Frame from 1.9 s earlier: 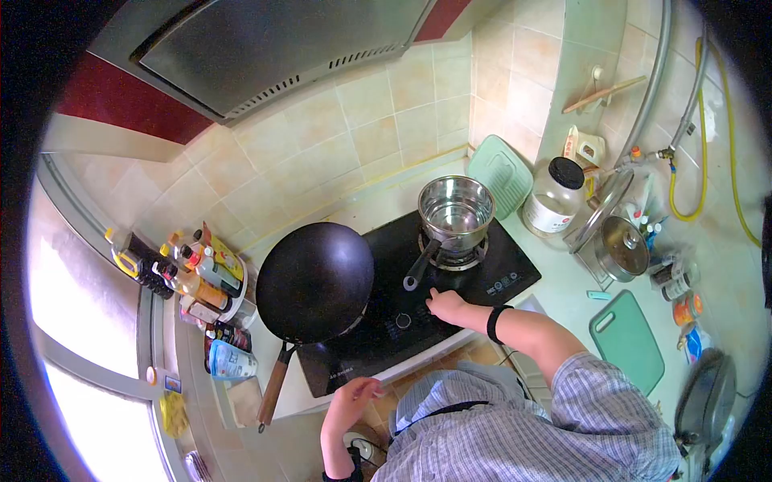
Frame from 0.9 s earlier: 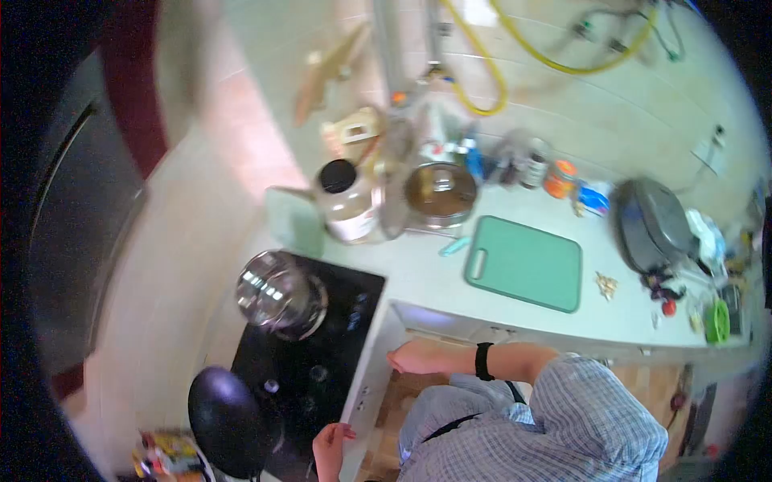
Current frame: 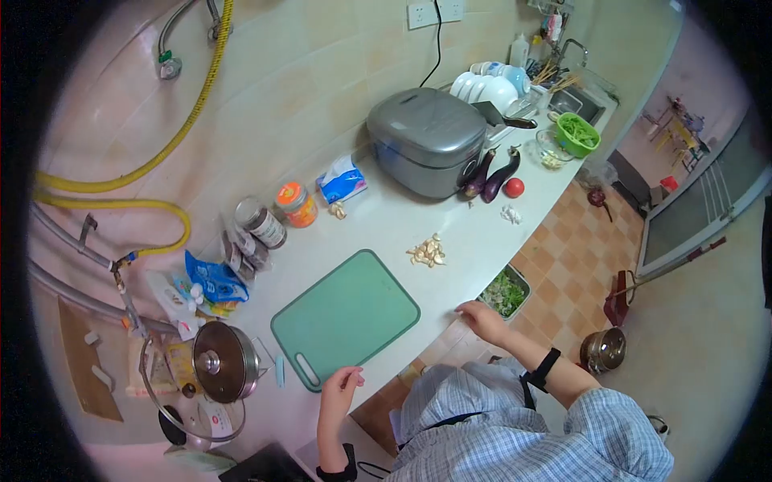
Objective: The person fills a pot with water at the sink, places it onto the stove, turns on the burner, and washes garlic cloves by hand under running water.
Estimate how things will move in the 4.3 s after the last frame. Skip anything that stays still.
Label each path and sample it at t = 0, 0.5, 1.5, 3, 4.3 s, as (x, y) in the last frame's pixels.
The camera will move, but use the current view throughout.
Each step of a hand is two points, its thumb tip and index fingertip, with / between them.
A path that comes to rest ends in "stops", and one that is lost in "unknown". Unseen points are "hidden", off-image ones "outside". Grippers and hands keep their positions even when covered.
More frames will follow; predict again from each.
left hand: (356, 374)/(361, 373) (368, 339)/(372, 339) (418, 263)/(422, 265) (387, 278)/(395, 277) (411, 271)/(419, 269)
right hand: (462, 316)/(461, 312) (444, 276)/(445, 253) (437, 230)/(432, 230) (410, 257)/(408, 248) (429, 244)/(427, 238)

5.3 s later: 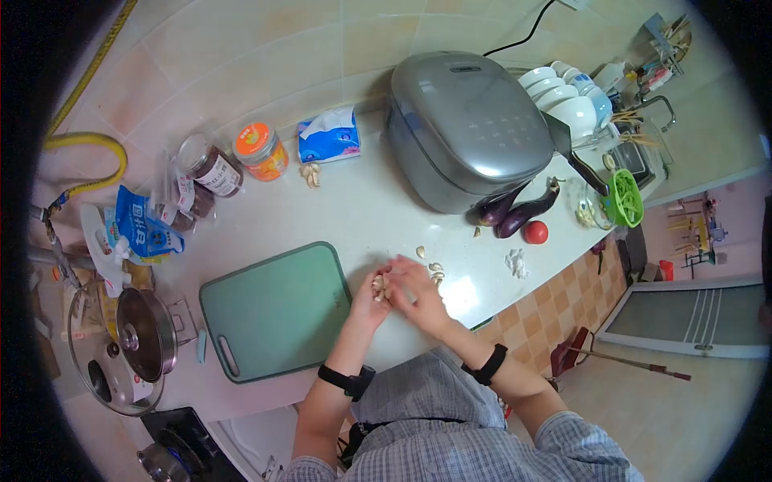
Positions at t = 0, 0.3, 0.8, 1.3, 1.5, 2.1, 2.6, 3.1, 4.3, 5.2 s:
bunch of garlic cloves: (381, 287) (377, 294) (384, 291) (377, 294) (385, 296) (389, 296) (396, 300) (413, 306) (390, 308) (390, 305)
left hand: (376, 270)/(386, 270) (373, 274)/(383, 278) (380, 269)/(395, 267) (373, 275)/(384, 282) (380, 274)/(390, 283) (390, 275)/(397, 278) (391, 272)/(397, 289) (424, 281)/(431, 293) (394, 285)/(409, 283) (397, 281)/(406, 287)
right hand: (400, 285)/(397, 274) (426, 259)/(424, 248) (411, 293)/(414, 276) (421, 279)/(422, 267) (426, 268)/(429, 259) (414, 300)/(411, 288) (448, 289)/(450, 282) (452, 286)/(451, 277) (434, 305)/(441, 289) (405, 312)/(405, 292)

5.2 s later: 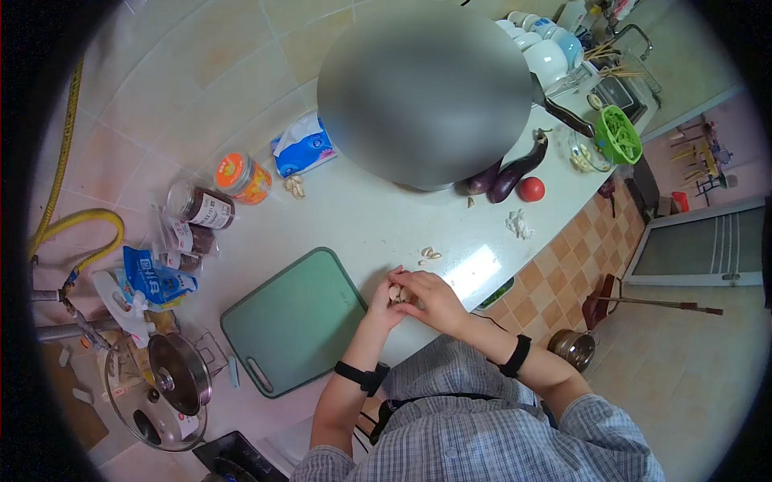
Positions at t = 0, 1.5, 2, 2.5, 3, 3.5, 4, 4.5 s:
bunch of garlic cloves: (397, 294) (399, 299) (393, 304) (423, 297) (461, 307) (502, 314) (546, 307) (544, 288)
single garlic clove: (470, 202) (472, 206) (454, 217) (474, 258) (483, 283) (525, 294) (561, 283) (567, 266)
left hand: (397, 269)/(407, 273) (394, 276)/(403, 280) (389, 283)/(396, 286) (425, 276)/(433, 278) (471, 284)/(480, 287) (517, 291)/(520, 295) (558, 285)/(557, 287) (559, 269)/(557, 268)
right hand: (406, 300)/(401, 280) (472, 217)/(478, 210) (462, 213)/(460, 211) (481, 257)/(469, 249) (491, 286)/(485, 276) (541, 297)/(538, 293) (567, 281)/(563, 277) (580, 272)/(579, 262)

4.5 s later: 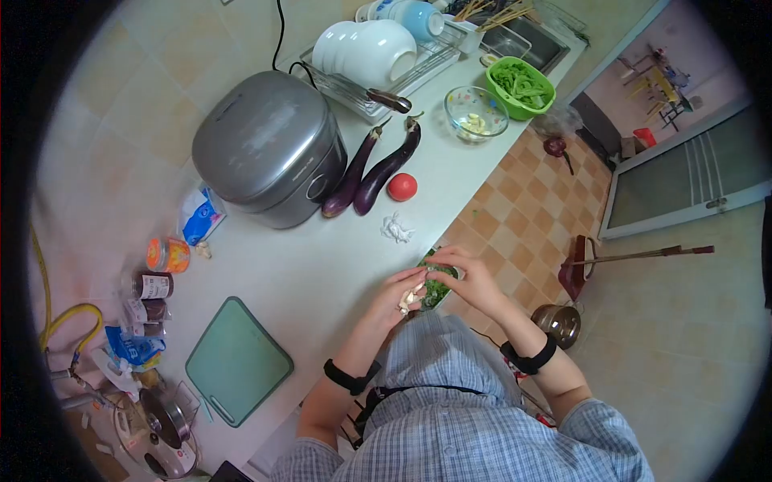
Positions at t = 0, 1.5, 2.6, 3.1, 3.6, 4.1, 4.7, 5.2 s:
bunch of garlic cloves: (410, 298) (418, 291) (443, 299) (438, 294) (435, 290) (503, 265) (610, 224) (593, 178)
single garlic clove: (426, 269) (429, 261) (466, 277) (452, 276) (452, 261) hidden hidden hidden
left hand: (421, 273)/(427, 271) (421, 260)/(427, 262) (455, 274)/(457, 276) (444, 263)/(449, 270) (444, 261)/(449, 267) (511, 237)/(521, 239) (612, 207)/(614, 214) (593, 168)/(594, 173)
right hand: (438, 274)/(434, 262) (439, 260)/(434, 253) (478, 281)/(479, 275) (467, 279)/(468, 274) (461, 270)/(459, 255) (531, 261)/(528, 245) (635, 229)/(627, 236) (623, 217)/(618, 223)

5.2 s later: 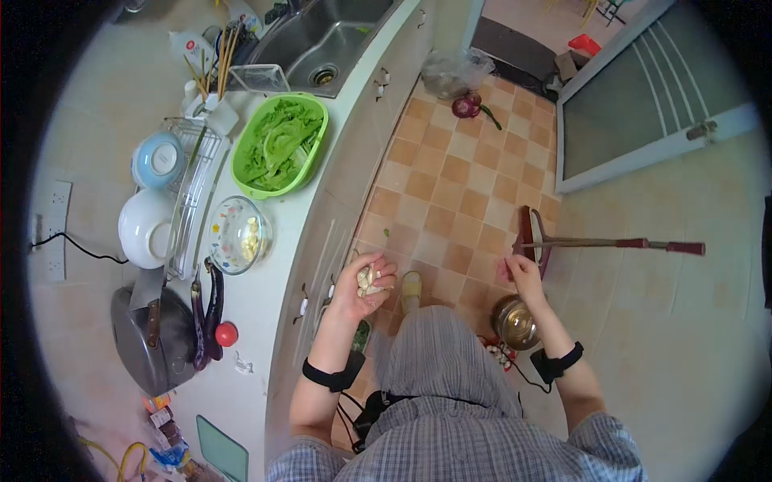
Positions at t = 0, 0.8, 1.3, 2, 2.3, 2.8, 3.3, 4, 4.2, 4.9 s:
bunch of garlic cloves: (369, 281) (391, 358) (433, 407) (453, 395) (473, 385) (517, 301) (499, 132) outside outside outside
left hand: (375, 255)/(370, 269) (366, 350)/(376, 354) (412, 412)/(421, 408) (447, 408)/(448, 404) (465, 400)/(466, 395) (505, 329)/(509, 319) (480, 148)/(485, 139) outside outside outside
right hand: (507, 254)/(502, 264) (432, 218)/(427, 215) (422, 367)/(419, 371) (424, 383)/(424, 384) (438, 372)/(438, 375) (480, 287)/(480, 291) (452, 105)/(454, 111) outside outside outside

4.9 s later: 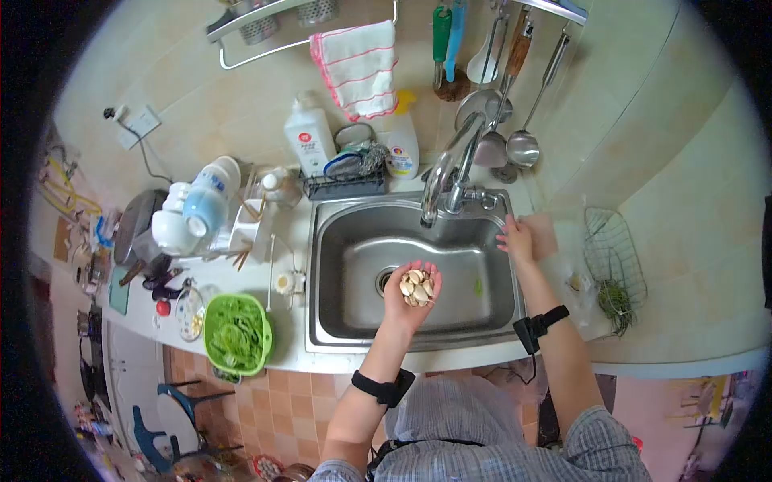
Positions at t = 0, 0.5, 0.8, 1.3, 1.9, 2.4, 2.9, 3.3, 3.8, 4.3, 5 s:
bunch of garlic cloves: (416, 287) (433, 284) (430, 268) (425, 252) hidden hidden hidden (423, 227) (418, 240) (422, 252) (422, 239)
left hand: (411, 264)/(416, 263) (432, 261)/(436, 265) (427, 247)/(435, 247) (420, 233)/(432, 232) (427, 224)/(439, 222) (419, 222)/(423, 217) (422, 233)/(428, 230) (414, 219)/(422, 212) (406, 223)/(423, 214) (406, 229)/(419, 222) (406, 225)/(413, 218)
right hand: (509, 214)/(504, 222) (493, 194)/(494, 202) (489, 192)/(492, 201) (490, 192)/(495, 202) (430, 225)/(429, 220) (429, 219)/(423, 214) (426, 231)/(423, 225) (422, 227)/(419, 227) (421, 231)/(419, 223) (422, 219)/(418, 230) (423, 225)/(415, 228)

